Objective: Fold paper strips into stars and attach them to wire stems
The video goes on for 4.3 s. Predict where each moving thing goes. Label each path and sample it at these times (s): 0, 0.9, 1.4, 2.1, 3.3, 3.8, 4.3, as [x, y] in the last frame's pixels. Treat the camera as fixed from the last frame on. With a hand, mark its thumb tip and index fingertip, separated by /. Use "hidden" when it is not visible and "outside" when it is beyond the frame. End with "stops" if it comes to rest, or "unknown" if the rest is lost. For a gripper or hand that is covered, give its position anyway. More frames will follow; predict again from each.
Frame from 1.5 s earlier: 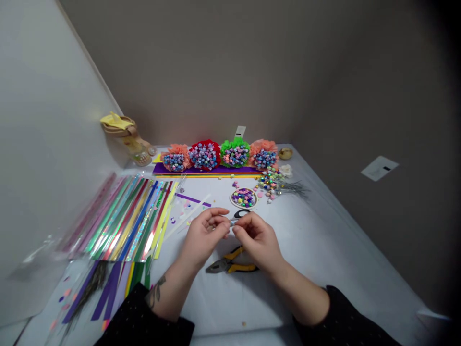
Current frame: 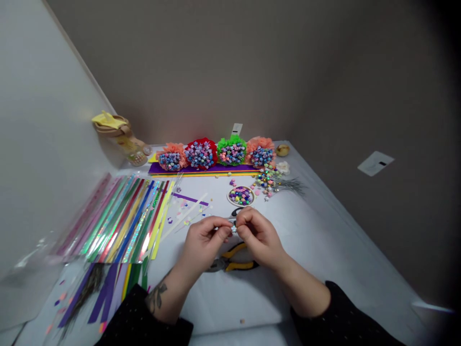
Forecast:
small silver paper star: [234, 229] [235, 228] [231, 225] [231, 226] [228, 230] [221, 214] [288, 189]
thin wire stem: hidden hidden hidden hidden [234, 230] [231, 218] [275, 194]
left hand: [228, 227]/[231, 229] [229, 230]/[236, 223] [226, 228]/[230, 227] [227, 229]/[228, 233] [222, 229]/[222, 236] [214, 217]/[216, 220] [222, 220]/[221, 226]
right hand: [239, 225]/[240, 232] [238, 224]/[240, 228] [240, 224]/[239, 229] [239, 226]/[231, 225] [242, 228]/[232, 233] [240, 221]/[241, 218] [284, 192]/[277, 192]

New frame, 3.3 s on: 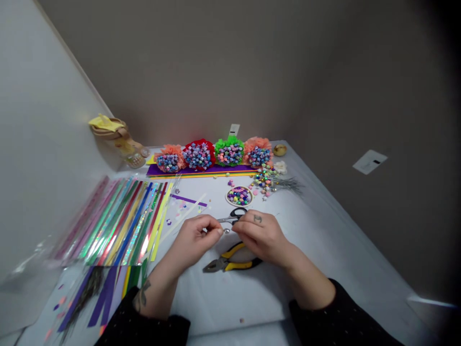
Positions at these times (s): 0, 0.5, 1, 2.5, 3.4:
small silver paper star: [226, 231] [219, 215] [284, 189] hidden hidden
thin wire stem: [232, 231] [229, 218] [271, 194] [241, 214] [248, 217]
left hand: [221, 229]/[221, 237] [212, 218]/[214, 221] [220, 221]/[219, 226] [235, 243]/[230, 243] [237, 248]/[231, 248]
right hand: [240, 229]/[231, 234] [238, 222]/[239, 218] [280, 192]/[273, 192] [249, 204]/[251, 208] [262, 208]/[265, 211]

